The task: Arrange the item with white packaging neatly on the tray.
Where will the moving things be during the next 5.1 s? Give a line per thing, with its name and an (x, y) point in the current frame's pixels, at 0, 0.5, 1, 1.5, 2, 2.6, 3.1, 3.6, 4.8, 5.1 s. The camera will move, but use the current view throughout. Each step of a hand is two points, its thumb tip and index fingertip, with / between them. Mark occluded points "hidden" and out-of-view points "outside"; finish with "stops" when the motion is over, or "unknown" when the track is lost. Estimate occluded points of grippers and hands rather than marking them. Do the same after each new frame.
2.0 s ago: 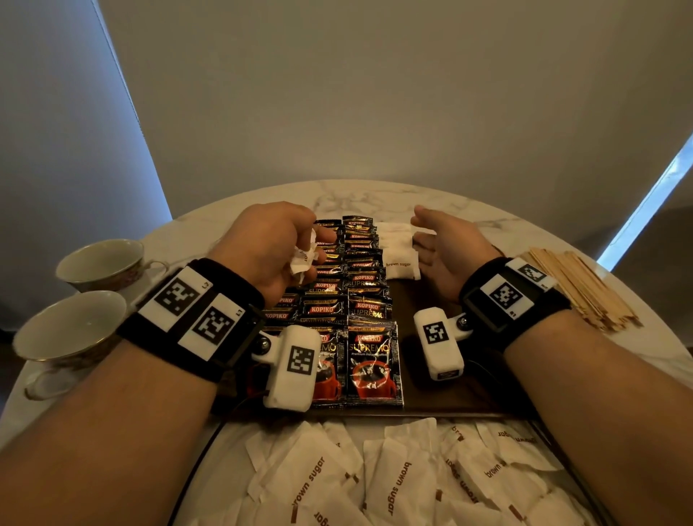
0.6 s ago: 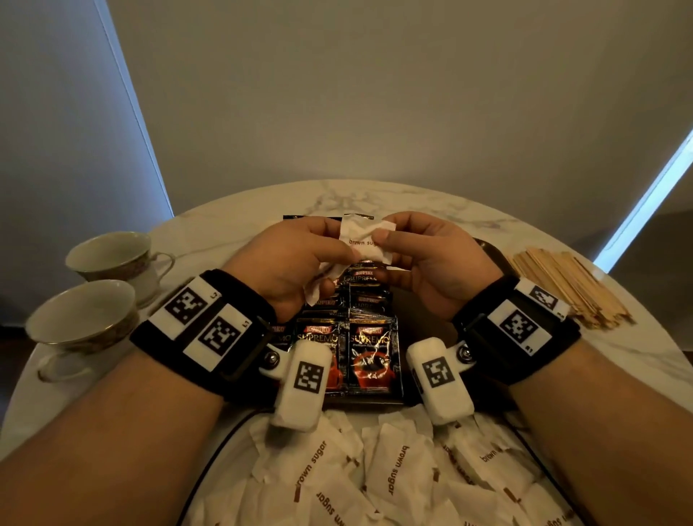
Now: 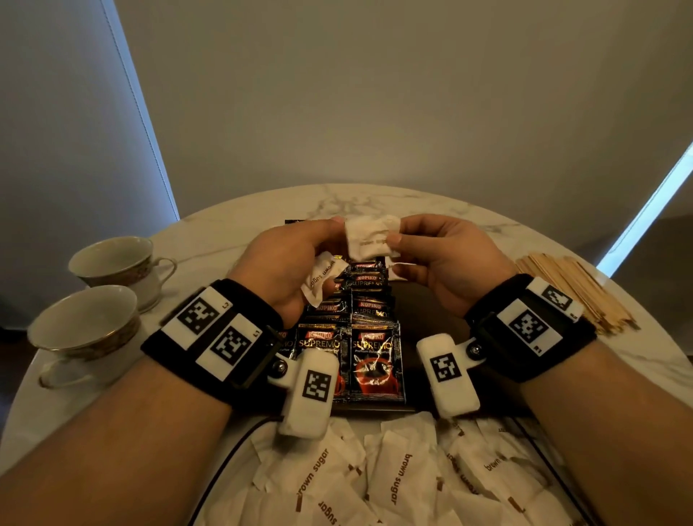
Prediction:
white brown sugar packet: (371, 236) (408, 267) (406, 273) (406, 273) (406, 273) (406, 273) (406, 273) hidden hidden hidden
white brown sugar packet: (323, 277) (315, 272) (316, 273) (355, 257) (382, 251) (374, 240) (389, 236) (409, 274) stops
left hand: (339, 221)/(353, 235) (326, 252)/(336, 246) (326, 253)/(334, 240) (353, 248)/(352, 225) (366, 262)/(371, 247) (351, 254)/(362, 221) (355, 254)/(359, 222) (331, 233)/(333, 209) (325, 223)/(323, 211) (326, 217)/(323, 209)
right hand: (390, 238)/(391, 232) (424, 273)/(423, 270) (428, 250)/(427, 245) (390, 232)/(380, 240) (383, 229)/(384, 229) (388, 261)/(377, 238) (401, 242)/(405, 236) (428, 278)/(424, 271) (425, 215)/(427, 229) (418, 218)/(420, 227)

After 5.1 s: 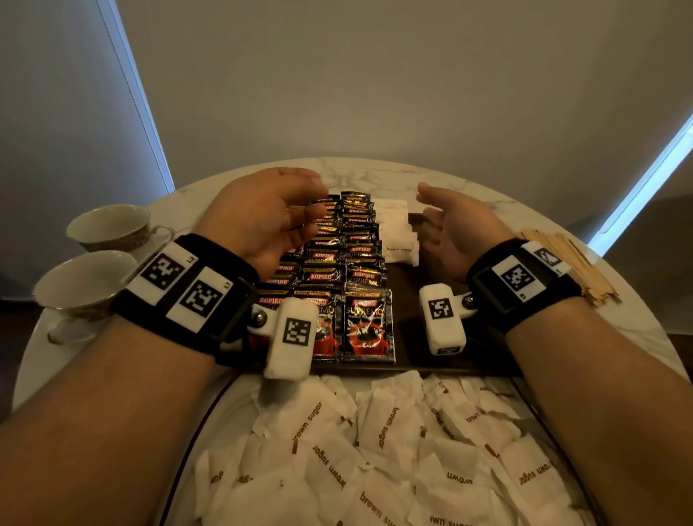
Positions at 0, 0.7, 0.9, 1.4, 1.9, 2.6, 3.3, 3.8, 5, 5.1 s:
bunch of white sugar packets: hidden (292, 486) (291, 498) (283, 433) (268, 311) (348, 207) (312, 206) (334, 220) (332, 217) (328, 215)
white brown sugar packet: hidden hidden hidden hidden (347, 287) (366, 200) (386, 194) (384, 219) (382, 232) (380, 228)
left hand: (322, 187)/(319, 178) outside/(253, 432) outside/(249, 453) (244, 492)/(258, 438) (272, 341)/(301, 280) (370, 216)/(362, 199) (326, 211)/(316, 194) (356, 229)/(344, 208) (359, 243)/(350, 207) (354, 239)/(345, 203)
right hand: (414, 191)/(416, 200) outside/(257, 395) outside/(255, 420) (309, 461)/(267, 407) (330, 285)/(322, 242) (365, 203)/(347, 191) (402, 202)/(403, 184) (387, 218)/(380, 210) (396, 205)/(401, 182) (399, 197)/(398, 185)

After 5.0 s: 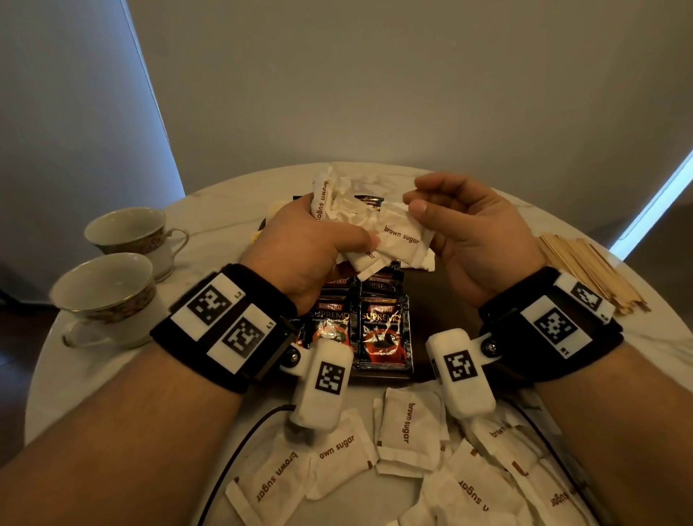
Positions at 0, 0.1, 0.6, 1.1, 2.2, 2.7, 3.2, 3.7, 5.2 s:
bunch of white sugar packets: (349, 219) (344, 217) (337, 221) (337, 219) (343, 228) (345, 228) (344, 226) (337, 222) (352, 234)
white brown sugar packet: (402, 234) (399, 230) (420, 225) (422, 261) (420, 265) (420, 265) (420, 265) hidden hidden
white brown sugar packet: hidden hidden hidden hidden hidden (396, 242) (396, 238) (423, 263) (423, 278)
left hand: (377, 246)/(366, 210) (371, 242)/(362, 206) (365, 231)/(352, 207) (363, 231)/(351, 208) (360, 223)/(349, 210) (382, 228)/(371, 212) (379, 229)/(363, 215) (369, 222)/(353, 211) (379, 241)/(376, 220)
right hand: (414, 207)/(420, 184) (418, 199)/(416, 187) (433, 219)/(430, 211) (444, 256)/(428, 248) (446, 204)/(427, 221) (394, 242)/(403, 238) (410, 235)/(409, 227) (448, 264)/(440, 256) (401, 222)/(398, 225)

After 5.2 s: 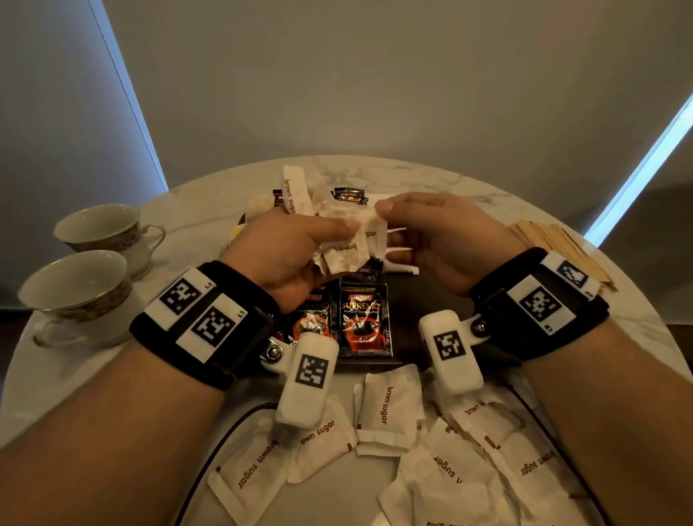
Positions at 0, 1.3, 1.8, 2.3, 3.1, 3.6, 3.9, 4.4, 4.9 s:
bunch of white sugar packets: (329, 224) (320, 219) (318, 219) (317, 219) (318, 221) (311, 216) (312, 217) (329, 227) (330, 230)
white brown sugar packet: (370, 231) (405, 240) (401, 263) stops
white brown sugar packet: hidden hidden hidden hidden hidden hidden hidden (355, 234) (376, 219)
left hand: (355, 230)/(353, 210) (352, 232)/(340, 213) (350, 228)/(337, 212) (349, 229)/(338, 211) (345, 231)/(330, 212) (338, 228)/(326, 209) (338, 227)/(326, 209) (342, 253)/(351, 224) (348, 254)/(360, 221)
right hand: (376, 210)/(374, 214) (419, 237)/(410, 230) (416, 256)/(408, 251) (388, 237)/(380, 239) (411, 206)/(409, 211) (382, 232)/(403, 249) (367, 238)/(385, 253) (366, 221)/(374, 233) (383, 219)/(397, 215)

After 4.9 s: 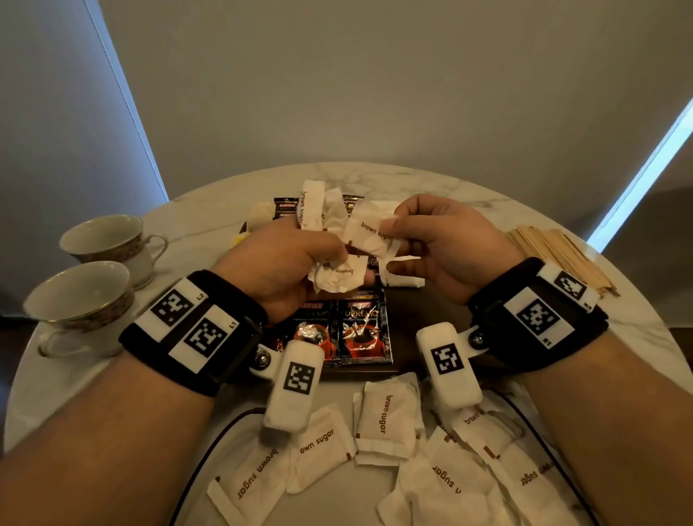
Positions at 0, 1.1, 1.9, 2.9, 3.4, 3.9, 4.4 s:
bunch of white sugar packets: (328, 239) (312, 229) (317, 233) (309, 230) (316, 236) (337, 280) (327, 236)
white brown sugar packet: (372, 229) (402, 279) stops
white brown sugar packet: (312, 204) (294, 198) (301, 199) (293, 194) (299, 199) (346, 223) (374, 235)
left hand: (347, 262)/(358, 229) (347, 230)/(343, 231) (348, 225)/(345, 228) (342, 219)/(339, 224) (345, 226)/(345, 230) (374, 268)/(375, 265) (360, 229)/(359, 230)
right hand: (381, 228)/(394, 224) (413, 266)/(405, 266) (412, 250)/(407, 253) (418, 220)/(419, 223) (416, 202)/(411, 214) (351, 225)/(357, 227) (374, 223)/(377, 213)

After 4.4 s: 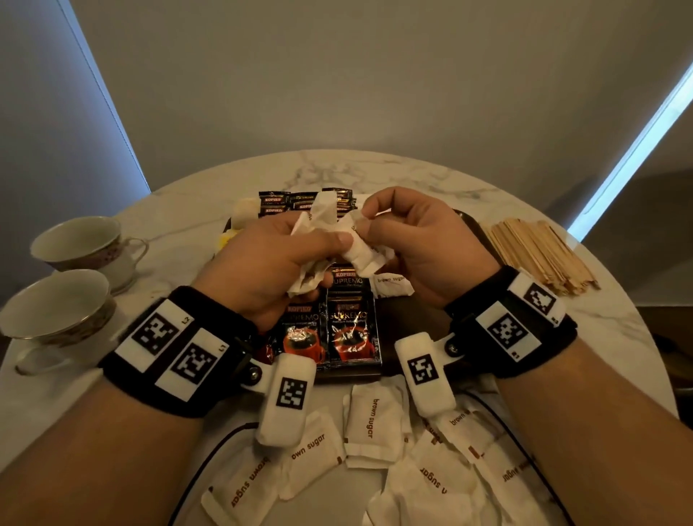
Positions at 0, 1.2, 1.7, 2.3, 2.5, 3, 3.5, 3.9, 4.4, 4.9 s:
bunch of white sugar packets: (314, 241) (301, 233) (313, 238) (319, 243) (314, 248) (327, 259) (326, 260) (316, 256) (317, 258) (320, 262)
white brown sugar packet: (363, 243) (395, 290) (399, 301) (399, 301) (399, 301) (399, 301) (399, 301) hidden hidden hidden
white brown sugar packet: hidden hidden hidden (366, 267) (378, 266) (377, 272) (384, 273) (400, 296) (398, 302) (398, 302)
left hand: (348, 234)/(347, 233) (330, 226)/(324, 228) (326, 250)/(333, 232) (352, 257)/(347, 232) (357, 252)/(349, 233) (358, 254)/(355, 246) (359, 257)/(354, 251) (349, 249)/(342, 245) (345, 246)/(340, 243) (346, 256)/(344, 249)
right hand: (362, 227)/(366, 217) (421, 282)/(411, 271) (405, 236)/(399, 248) (378, 266)/(379, 259) (394, 248)/(386, 243) (381, 277)/(371, 259) (404, 260)/(398, 253) (421, 287)/(404, 281) (411, 263)/(402, 263) (416, 227)/(413, 229)

